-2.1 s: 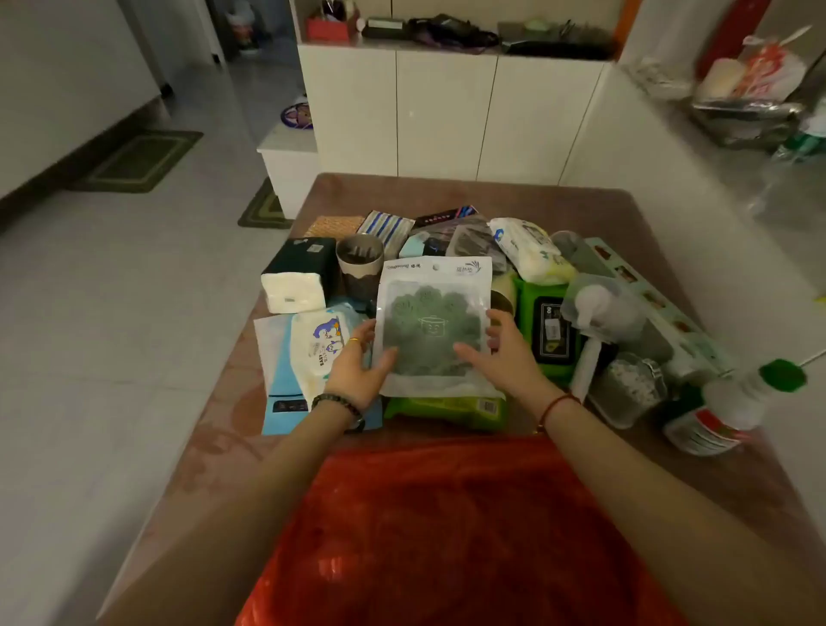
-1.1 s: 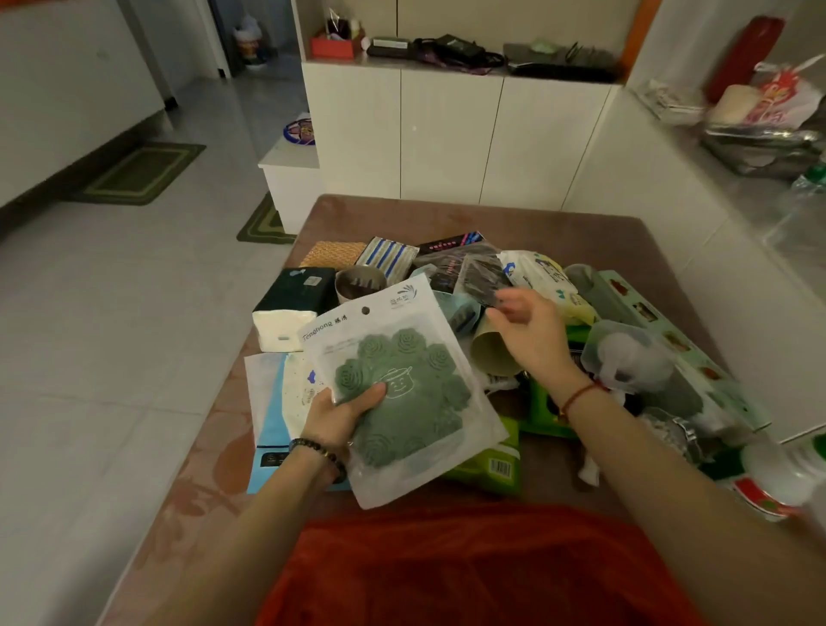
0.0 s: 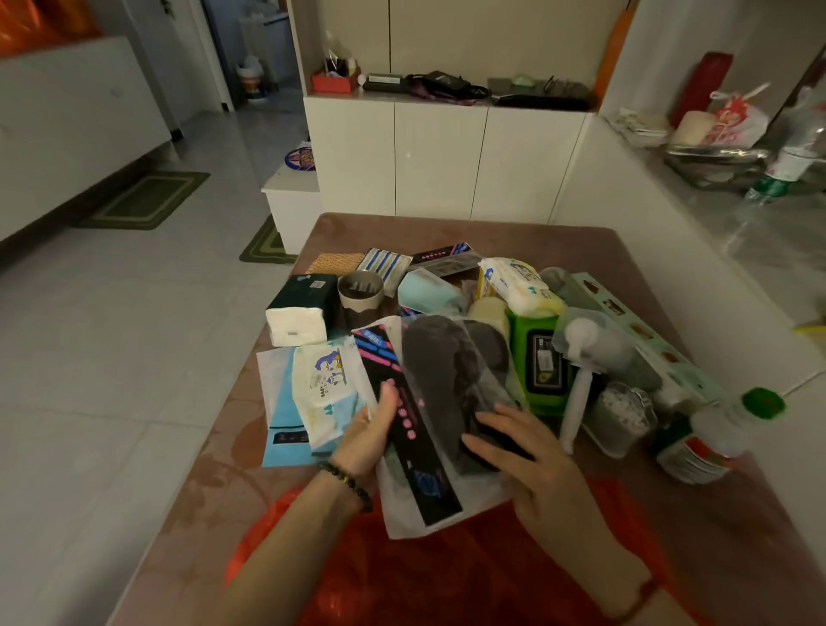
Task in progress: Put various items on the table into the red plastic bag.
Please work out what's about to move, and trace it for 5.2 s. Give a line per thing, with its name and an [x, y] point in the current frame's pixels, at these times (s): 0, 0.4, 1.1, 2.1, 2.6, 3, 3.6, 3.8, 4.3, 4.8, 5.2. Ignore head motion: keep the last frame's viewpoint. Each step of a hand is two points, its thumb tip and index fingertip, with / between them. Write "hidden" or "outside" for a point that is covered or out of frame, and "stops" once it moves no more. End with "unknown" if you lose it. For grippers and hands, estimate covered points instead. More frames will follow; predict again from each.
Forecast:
red plastic bag: [445, 568] [445, 568] [512, 568] [497, 575] [540, 535] stops
packaged dark insoles: [439, 407] [491, 568] outside outside [393, 606] stops
lime green wipes pack with white seam: [455, 433] [455, 433] [455, 433] [455, 433] [446, 416] [452, 416] [482, 547] outside [502, 624] [489, 579] [489, 579]
left hand: [401, 376]/[421, 384] [461, 571]/[469, 554] [289, 578]/[242, 524] [306, 540]/[297, 513] [408, 457]/[389, 418] [434, 415]/[406, 404] [452, 504]/[423, 431] [485, 602]/[446, 511] [496, 610]/[480, 539] [500, 416]/[480, 380] [537, 374]/[513, 365]
right hand: [502, 455]/[458, 425] [513, 543]/[531, 467] outside/[419, 589] [410, 600]/[400, 596] [464, 411]/[500, 382] [459, 414]/[506, 394] outside/[513, 542] outside [540, 625]/[541, 593] [515, 391]/[546, 359] [531, 384]/[558, 353]

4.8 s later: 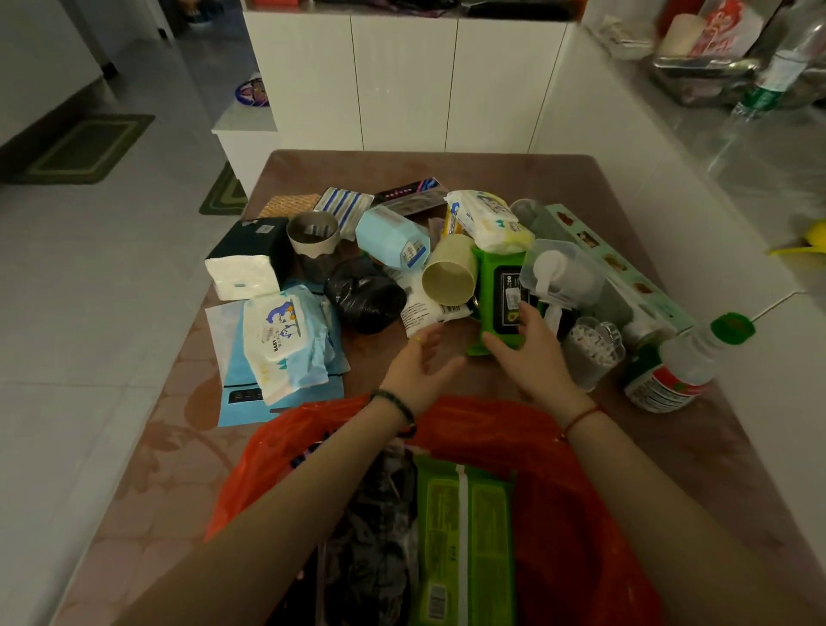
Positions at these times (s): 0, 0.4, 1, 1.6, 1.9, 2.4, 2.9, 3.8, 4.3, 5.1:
green wipes pack with black lid: [503, 299] [506, 290] [492, 329] [556, 516] [568, 554] [548, 529] [553, 527] [551, 537] [554, 524] [554, 524]
left hand: [463, 358]/[443, 322] [505, 313]/[482, 305] [499, 340]/[474, 332] [550, 541]/[529, 507] [535, 612]/[516, 509] [547, 624]/[530, 514] [564, 625]/[596, 534] [572, 562]/[567, 488] [426, 341]/[422, 312] [410, 322]/[411, 296]
right hand: [479, 331]/[513, 295] [499, 324]/[527, 290] [489, 360]/[502, 322] [557, 525]/[546, 461] [568, 549]/[564, 508] [558, 523]/[573, 478] [618, 549]/[627, 479] [636, 546]/[627, 568] [473, 277]/[499, 236] [494, 208]/[522, 189]

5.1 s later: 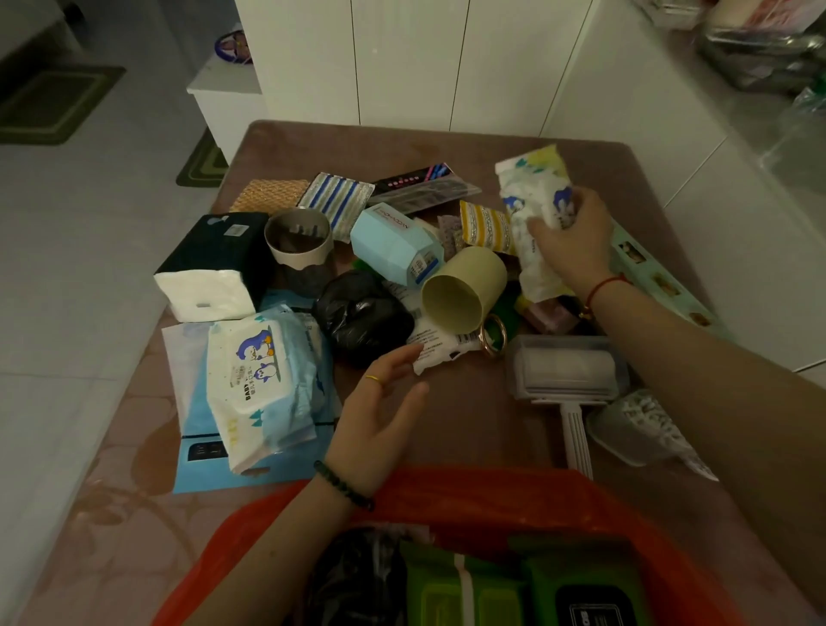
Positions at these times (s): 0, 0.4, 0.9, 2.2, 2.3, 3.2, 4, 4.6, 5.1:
red plastic bag: [458, 510] [458, 510] [458, 510] [458, 510] [458, 510] [496, 557] [380, 578] stops
yellow baby wipes pack: [539, 219] [488, 493] outside outside stops
blue baby wipes pack: [265, 385] [265, 385] [265, 385] [266, 380] [262, 395] outside outside stops
blue disposable gloves pack: [217, 449] [217, 449] [217, 449] [217, 449] [217, 449] [217, 449] [262, 398] [221, 472] [97, 504]
white printed flat packets: [185, 355] [185, 355] [185, 355] [185, 355] [185, 355] [185, 355] [185, 355] [185, 355] [256, 370]
left hand: [428, 388]/[428, 344] outside/[452, 477] outside [251, 370]/[249, 379] [245, 381]/[247, 381] [286, 525]/[293, 522] [208, 401]/[195, 399] [211, 446]/[218, 456] [48, 501]/[78, 481]
right hand: [531, 216]/[566, 192] [484, 577]/[543, 429] outside/[359, 594] [261, 376]/[299, 335] [260, 391]/[308, 337] outside/[429, 554] [294, 402]/[321, 388] [257, 472]/[243, 460] [282, 403]/[330, 363]

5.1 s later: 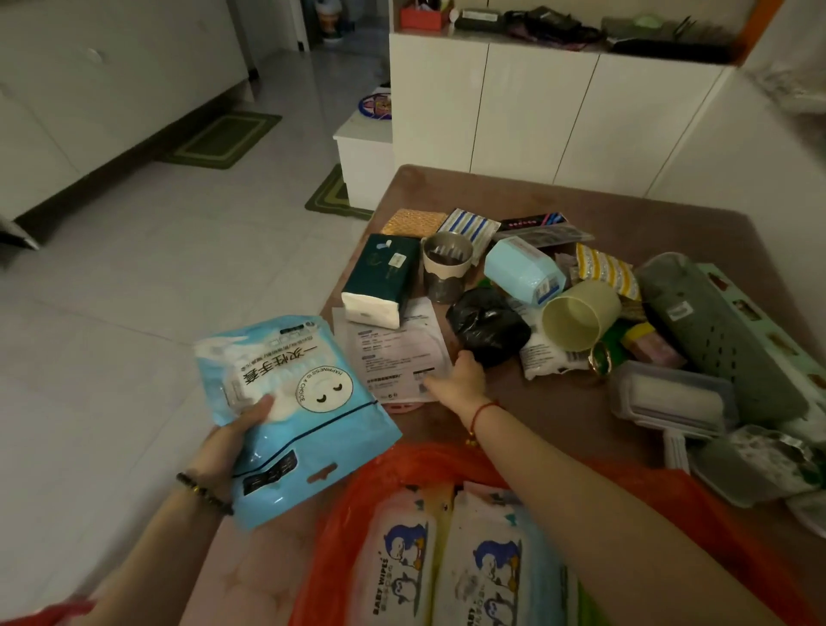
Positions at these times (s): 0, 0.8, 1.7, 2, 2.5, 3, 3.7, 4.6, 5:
red plastic bag: [432, 471] [432, 471] [432, 471] [432, 471] [547, 418] [493, 506] stops
blue disposable gloves pack: [297, 413] [368, 408] outside outside outside outside outside hidden hidden
white printed flat packets: [394, 351] [516, 328] [623, 615] [631, 612] [603, 599] [634, 572] stops
cream mug with gold ring handle: [581, 315] [581, 315] [581, 315] [581, 315] [581, 315] [581, 315] [581, 315] [574, 314] [639, 320]
left hand: [276, 400]/[291, 392] [344, 394]/[364, 379] outside [599, 499]/[587, 454] [578, 416]/[588, 428] outside/[688, 615] outside [563, 332]/[553, 297] [596, 389]/[574, 328]
right hand: [420, 376]/[456, 355] [530, 380]/[536, 344] outside/[688, 624] outside [673, 624]/[675, 581] outside outside [564, 323]/[602, 275] [639, 313]/[682, 276]

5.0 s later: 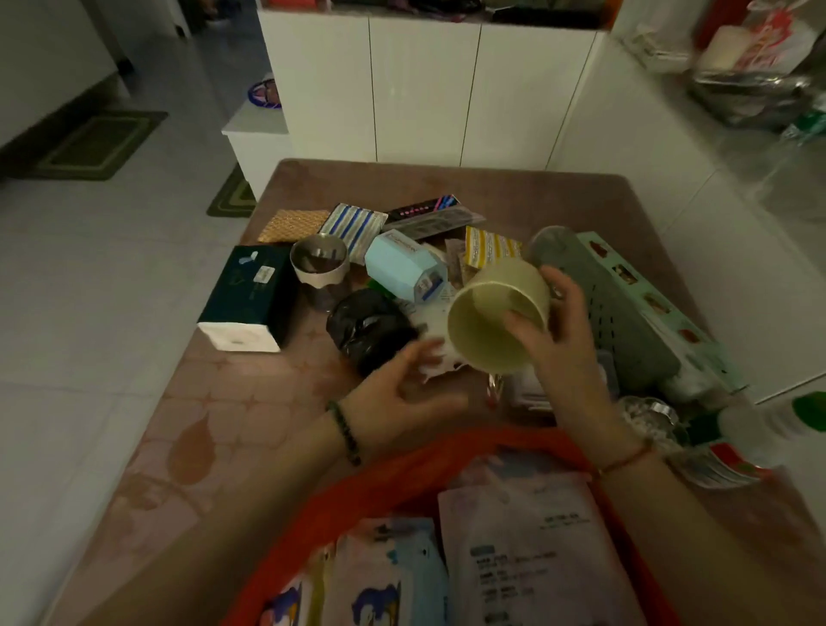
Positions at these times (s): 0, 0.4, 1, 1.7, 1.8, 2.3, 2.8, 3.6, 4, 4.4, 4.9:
red plastic bag: [419, 484] [477, 419] [446, 414] [398, 454] [398, 454] [398, 454] [253, 577] [409, 422] [423, 409] [423, 409] [431, 412]
cream mug with gold ring handle: [499, 316] [381, 573] [308, 513] [329, 493] stops
black cup: [372, 330] [372, 330] [372, 330] [372, 330] [372, 330] [361, 327] [430, 491] [402, 480] [408, 474] stops
light blue faceted mug: [407, 266] [407, 266] [407, 266] [407, 266] [407, 266] [407, 266] [407, 266] [407, 266] [400, 264] [415, 240] [509, 471]
left hand: [466, 397]/[445, 330] [319, 441]/[330, 422] [314, 431]/[320, 431] [301, 389]/[306, 405] [302, 353]/[315, 349] [364, 327]/[340, 317] [373, 421]/[369, 402] [382, 387]/[384, 383] [389, 278]/[371, 264] [443, 328]/[420, 317] [463, 371]/[463, 370]
right hand: [493, 311]/[534, 263] [354, 556]/[356, 473] [294, 446]/[313, 455] [349, 427]/[342, 406] [388, 348]/[393, 322] [353, 367]/[379, 311] [441, 569]/[416, 435] [405, 460]/[392, 418] [397, 300]/[425, 231] [399, 274]/[432, 220] [507, 540]/[514, 428]

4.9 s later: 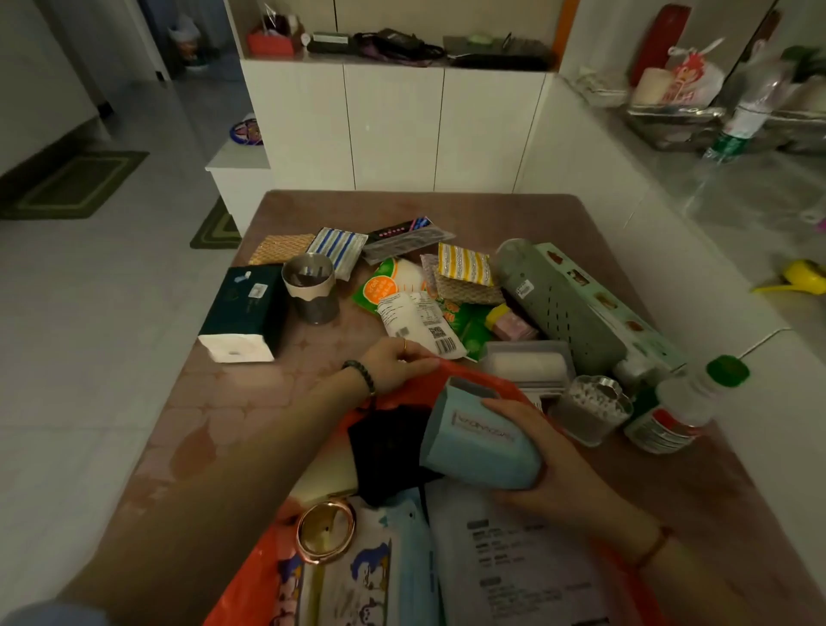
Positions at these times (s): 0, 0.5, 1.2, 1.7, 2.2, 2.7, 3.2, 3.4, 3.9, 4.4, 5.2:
red plastic bag: [413, 394] [436, 402] [458, 386] [508, 416] [399, 400] [399, 400] [399, 400] [399, 400] [432, 545] [442, 472] [442, 472]
light blue faceted mug: [480, 436] [495, 437] [458, 454] [481, 453] [495, 447] stops
smoky gray mug with beige rim: [311, 287] [311, 287] [311, 287] [311, 287] [311, 287] [322, 275] [363, 407] [418, 512] [471, 565] [472, 547] hidden
left hand: [439, 359]/[439, 361] [447, 381]/[431, 352] [458, 352]/[457, 353] [459, 408]/[465, 398] [332, 302]/[307, 269] [342, 284]/[302, 243] [365, 453]/[306, 311] [312, 539]/[215, 420] [217, 575]/[205, 551] [214, 473]/[179, 428] [408, 314]/[392, 322]
right hand: [481, 490]/[480, 395] [526, 469]/[481, 416] [458, 498]/[449, 402] [489, 490]/[467, 489] [376, 303]/[385, 266] [333, 285]/[356, 249] [378, 465]/[375, 340] [394, 555]/[434, 423] [442, 574]/[503, 499] [502, 385]/[520, 339] [407, 329]/[424, 318]

